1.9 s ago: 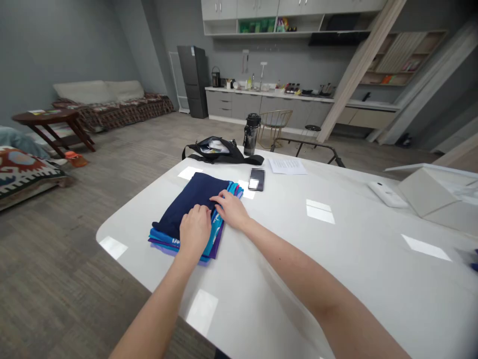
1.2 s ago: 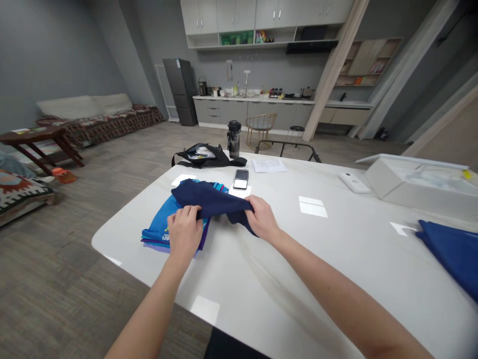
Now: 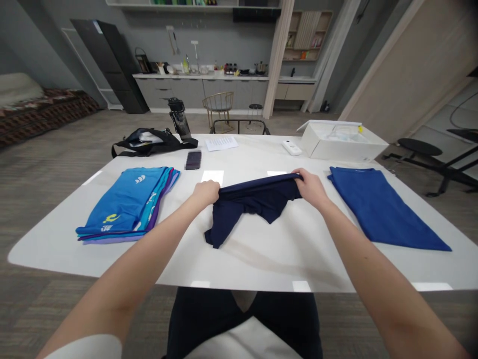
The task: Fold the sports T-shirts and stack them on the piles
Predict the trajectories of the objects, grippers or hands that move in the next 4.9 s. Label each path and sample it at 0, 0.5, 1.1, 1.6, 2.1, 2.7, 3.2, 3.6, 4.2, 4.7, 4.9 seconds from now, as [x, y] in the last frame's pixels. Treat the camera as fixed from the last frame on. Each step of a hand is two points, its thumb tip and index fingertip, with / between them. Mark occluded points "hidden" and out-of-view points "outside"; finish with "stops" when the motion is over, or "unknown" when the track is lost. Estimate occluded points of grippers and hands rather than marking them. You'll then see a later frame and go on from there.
navy T-shirt with patterned shoulders: [250, 199] [246, 190] [252, 197] [253, 190] [253, 202] [249, 191] [253, 202] [253, 200] [253, 190] [258, 169] [243, 206]
left hand: [215, 195]/[218, 194] [219, 161]/[225, 159] [241, 208]/[245, 196] [217, 171]/[221, 173] [220, 207]/[225, 192] [202, 167]/[203, 172] [218, 193]/[217, 180] [215, 182]/[215, 181] [211, 161]/[207, 158] [215, 58]/[203, 63] [225, 152]/[222, 149]
right hand: [296, 178]/[291, 175] [302, 190]/[299, 188] [270, 180]/[271, 183] [290, 168]/[295, 173] [273, 188]/[280, 182] [308, 183]/[312, 182] [269, 186]/[270, 179] [258, 187]/[262, 185] [278, 164]/[277, 168] [330, 76]/[330, 83] [278, 149]/[281, 149]

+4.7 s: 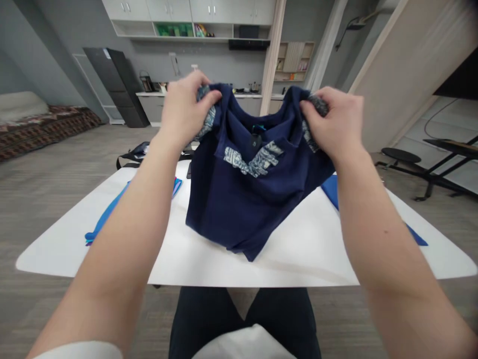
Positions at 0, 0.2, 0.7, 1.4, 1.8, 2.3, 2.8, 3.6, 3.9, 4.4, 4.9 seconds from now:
navy T-shirt with patterned shoulders: [252, 175] [241, 210] [236, 210] [236, 192] [237, 201] [241, 203] [243, 202] [247, 205] [246, 206] [246, 214] [247, 223]
left hand: [219, 96]/[209, 97] [224, 162]/[221, 160] [225, 160]/[222, 159] [236, 210]/[239, 206] [241, 243]/[243, 233] [246, 244]/[247, 244] [258, 239]/[257, 235] [217, 233]/[224, 226] [194, 236]/[205, 230] [188, 255]/[194, 253] [191, 281]/[199, 281]
right hand: [300, 107]/[302, 110] [270, 158]/[273, 158] [269, 160]/[271, 161] [247, 216]/[243, 214] [260, 234]/[256, 232] [279, 245]/[274, 241] [269, 240]/[269, 243] [311, 247]/[300, 240] [311, 247]/[304, 238] [313, 253]/[310, 249] [320, 281]/[314, 279]

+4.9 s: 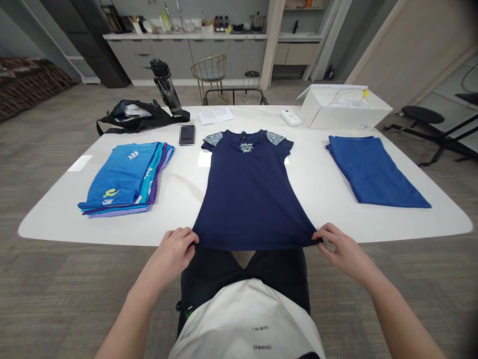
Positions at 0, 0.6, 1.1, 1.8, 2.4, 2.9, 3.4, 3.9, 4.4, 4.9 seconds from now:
left hand: [192, 243]/[200, 244] [231, 264]/[225, 269] [237, 212]/[237, 210] [215, 141]/[219, 138] [209, 134]/[214, 130] [234, 134]/[228, 130] [232, 133]/[226, 127] [236, 141]/[231, 133] [248, 173]/[244, 162] [244, 212]/[240, 196]
right hand: [318, 241]/[312, 239] [310, 250]/[305, 254] [274, 206]/[277, 208] [278, 142]/[278, 141] [281, 136]/[279, 133] [256, 132]/[259, 129] [265, 130]/[269, 127] [258, 138]/[262, 131] [252, 167]/[254, 158] [272, 206]/[276, 191]

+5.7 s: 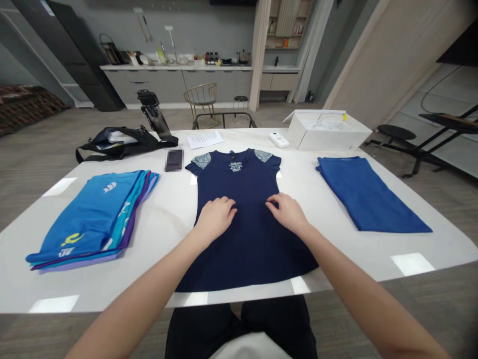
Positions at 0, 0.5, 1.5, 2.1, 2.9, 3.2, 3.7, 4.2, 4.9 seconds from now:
navy T-shirt with patterned shoulders: [240, 211] [247, 209] [234, 209] [230, 208] [231, 215] [228, 215] [231, 212] [232, 220] [227, 219]
left hand: [235, 208]/[235, 204] [253, 151]/[255, 148] [227, 158]/[223, 160] [220, 154]/[218, 156] [226, 177]/[225, 173] [224, 168]/[217, 164] [276, 267]/[275, 260] [275, 274]/[276, 274] [273, 278]/[272, 264]
right hand: [269, 202]/[268, 202] [279, 158]/[281, 157] [238, 148]/[235, 148] [241, 146]/[242, 146] [250, 209]/[256, 209] [264, 250]/[269, 248] [292, 279]/[286, 269] [288, 278]/[288, 266] [289, 275]/[290, 273]

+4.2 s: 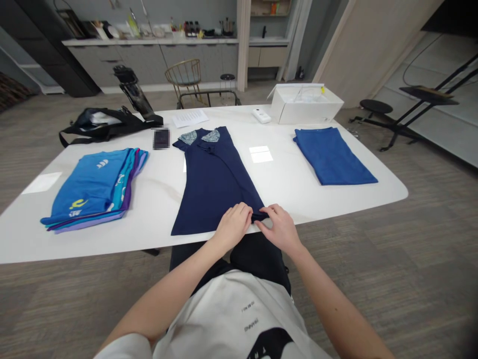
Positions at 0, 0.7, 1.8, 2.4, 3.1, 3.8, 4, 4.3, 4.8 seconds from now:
left hand: [249, 214]/[251, 215] [248, 218]/[248, 209] [227, 231]/[236, 224] [204, 163]/[207, 162] [207, 133]/[207, 132] [209, 136]/[209, 129] [206, 142]/[206, 138] [185, 137]/[184, 137] [184, 136]/[182, 137]
right hand: [261, 219]/[261, 211] [260, 215]/[261, 214] [258, 222]/[249, 218] [244, 169]/[243, 171] [220, 131]/[221, 131] [217, 129]/[218, 125] [215, 137]/[216, 135] [204, 131]/[205, 132] [193, 131]/[193, 131]

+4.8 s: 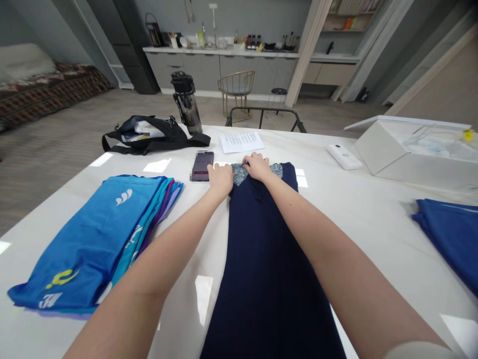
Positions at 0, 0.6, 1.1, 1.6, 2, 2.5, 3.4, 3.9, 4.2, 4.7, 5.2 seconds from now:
navy T-shirt with patterned shoulders: [265, 249] [269, 260] [270, 257] [278, 256] [282, 272] [290, 269] [296, 299] [299, 296] [305, 308] [298, 284] [289, 270]
left hand: [233, 172]/[229, 171] [262, 170]/[266, 166] [267, 166]/[265, 164] [276, 168]/[275, 162] [280, 217]/[275, 214] [278, 314]/[272, 303] outside outside outside [297, 285]/[289, 276] [286, 249]/[281, 244]
right hand: [244, 165]/[243, 163] [290, 173]/[289, 180] [286, 177]/[285, 181] [294, 178]/[298, 176] [285, 210]/[281, 207] [283, 301]/[274, 290] outside outside outside [302, 258]/[298, 256] [286, 197]/[289, 198]

